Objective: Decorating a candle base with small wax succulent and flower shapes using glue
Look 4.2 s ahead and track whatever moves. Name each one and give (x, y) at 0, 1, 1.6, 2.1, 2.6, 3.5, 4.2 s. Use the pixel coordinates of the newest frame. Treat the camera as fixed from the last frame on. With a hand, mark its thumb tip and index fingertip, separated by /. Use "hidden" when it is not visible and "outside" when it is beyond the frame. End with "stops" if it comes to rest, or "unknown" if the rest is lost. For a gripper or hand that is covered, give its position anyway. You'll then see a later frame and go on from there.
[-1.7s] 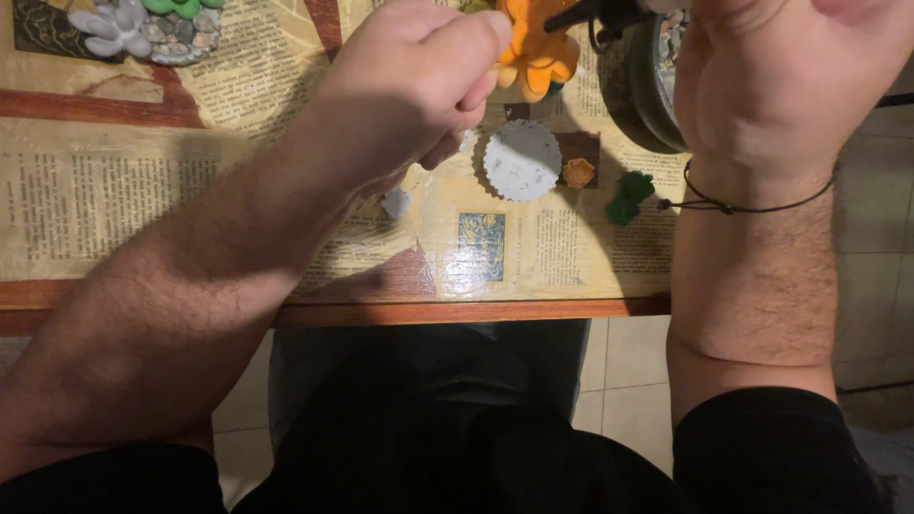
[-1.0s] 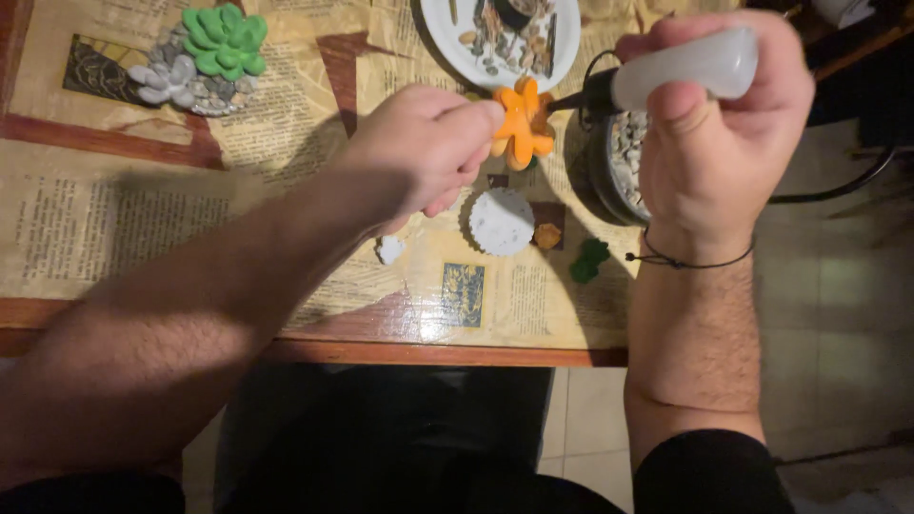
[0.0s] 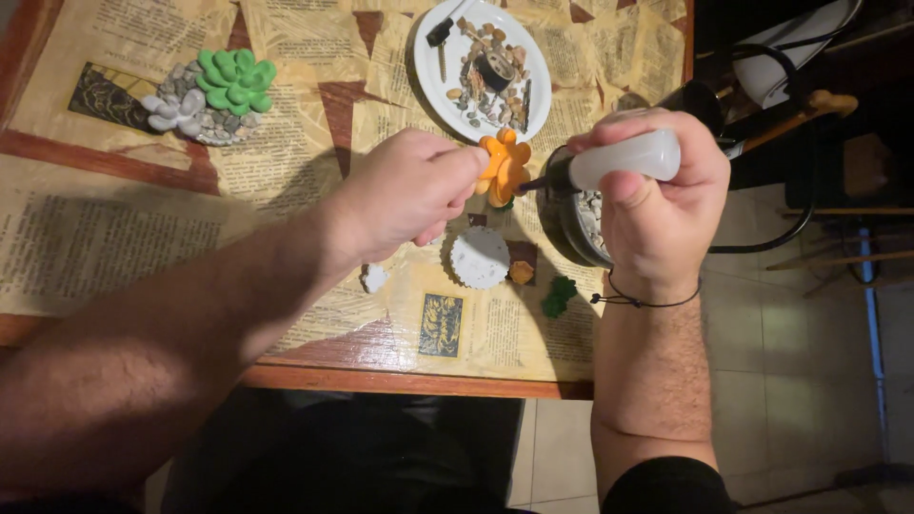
orange wax succulent: (503, 166) (502, 171) (504, 178) (502, 185) (505, 191) (505, 205) (503, 193)
translucent glue bottle with black nozzle: (607, 166) (585, 177) (586, 168) (584, 172) (587, 165) (598, 163) (596, 165)
left hand: (475, 161)/(443, 208) (482, 163)/(449, 212) (481, 171)/(454, 219) (482, 176)/(454, 225) (483, 180)/(450, 229) (482, 192)/(445, 234) (479, 184)/(447, 230)
right hand: (617, 179)/(614, 138) (586, 192)/(583, 150) (589, 186)/(587, 144) (587, 188)/(585, 146) (591, 184)/(590, 142) (597, 180)/(595, 135) (597, 182)/(586, 142)

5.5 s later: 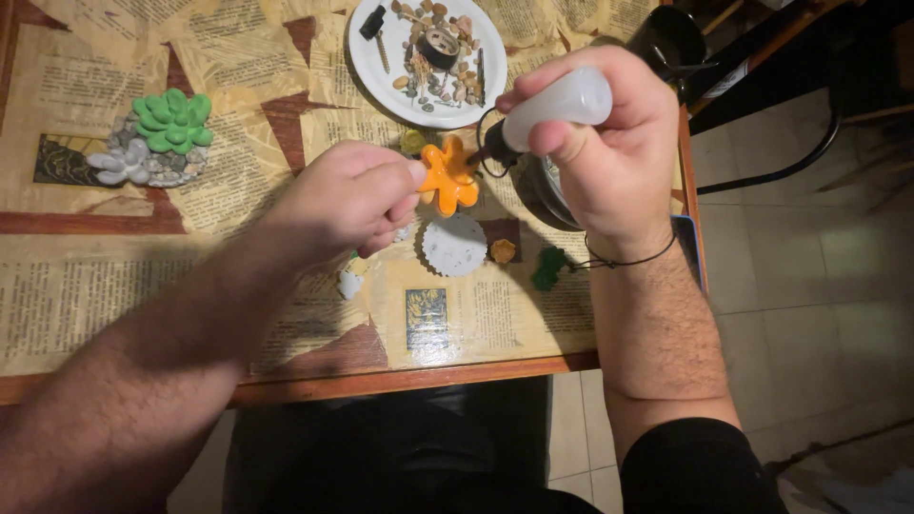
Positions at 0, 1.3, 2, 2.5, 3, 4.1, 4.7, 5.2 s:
orange wax succulent: (448, 177) (440, 159) (437, 155) (448, 174) (447, 180) (452, 185) (458, 195) (460, 211)
translucent glue bottle with black nozzle: (544, 114) (522, 148) (540, 128) (516, 140) (507, 149) (545, 147) (581, 189) (590, 188)
left hand: (422, 171)/(389, 220) (412, 160)/(392, 203) (407, 154)/(385, 202) (419, 165)/(399, 217) (426, 177)/(410, 216) (424, 179)/(393, 224) (431, 183)/(395, 222) (438, 197)/(396, 235)
right hand: (535, 131)/(531, 89) (516, 176)/(505, 127) (530, 155)/(530, 104) (509, 169)/(508, 113) (500, 177)/(497, 123) (534, 171)/(537, 102) (587, 207)/(587, 141) (593, 207)/(598, 143)

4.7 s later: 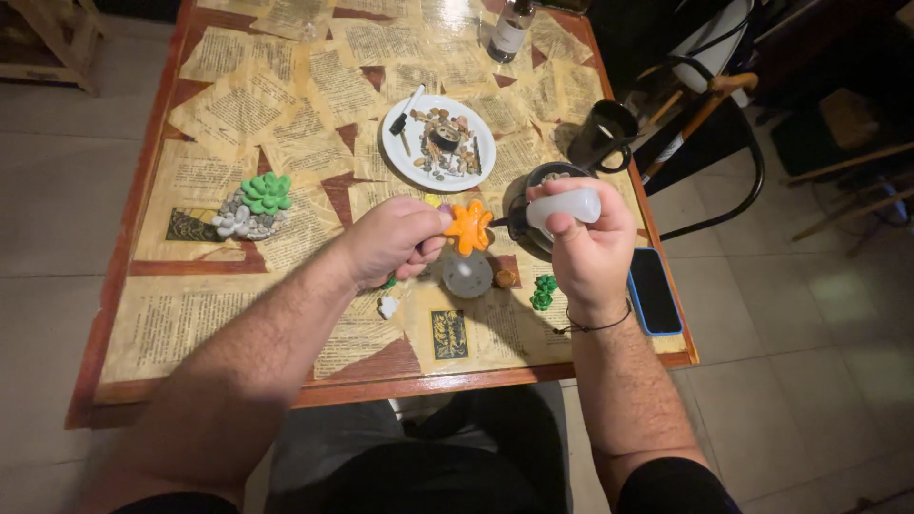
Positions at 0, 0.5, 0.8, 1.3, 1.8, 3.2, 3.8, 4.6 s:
orange wax succulent: (470, 227) (472, 236) (472, 231) (468, 224) (452, 237) stops
translucent glue bottle with black nozzle: (553, 211) (558, 210) (569, 209) (564, 205) (547, 242) (508, 282) (494, 289) (522, 286)
left hand: (450, 220)/(426, 249) (456, 228)/(428, 256) (454, 226)/(428, 254) (452, 223)/(432, 247) (435, 238)/(422, 250) (442, 222)/(432, 242) (428, 234)/(421, 251) (430, 233)/(415, 255)
right hand: (556, 220)/(553, 182) (561, 219)/(561, 183) (576, 216)/(576, 180) (582, 198)/(584, 185) (549, 245)/(551, 232) (507, 290)/(508, 270) (503, 288)/(494, 305) (533, 280)/(531, 286)

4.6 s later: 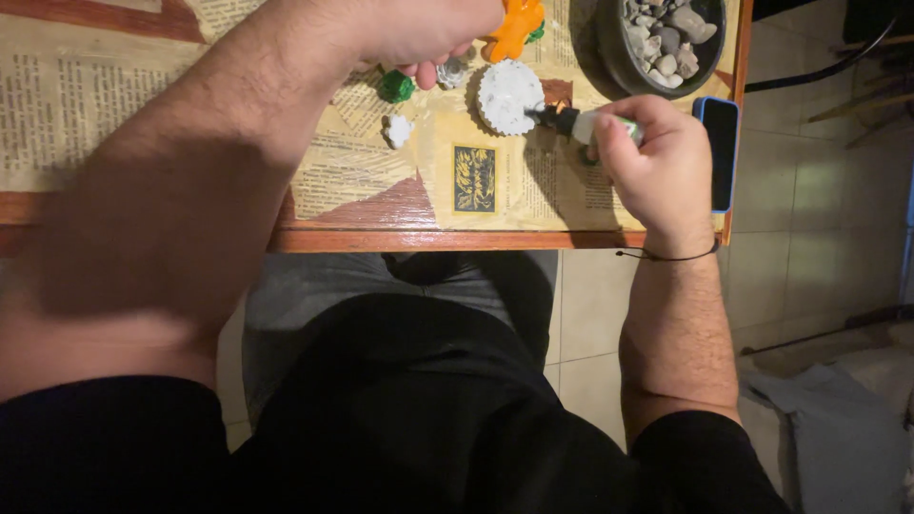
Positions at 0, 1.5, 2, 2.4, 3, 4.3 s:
orange wax succulent: (514, 24) (515, 27) (518, 25) (520, 25) (525, 17) (522, 42)
translucent glue bottle with black nozzle: (588, 127) (575, 102) (593, 95) (603, 102) (597, 95) (588, 83)
left hand: (482, 17)/(455, 52) (487, 18)/(457, 49) (486, 15)/(459, 49) (478, 22)/(458, 49) (477, 25)/(457, 43) (491, 55)/(453, 73)
right hand: (608, 120)/(600, 129) (574, 121)/(579, 73) (591, 73)/(623, 77) (597, 116)/(618, 89) (609, 109)/(602, 77) (619, 95)/(603, 53)

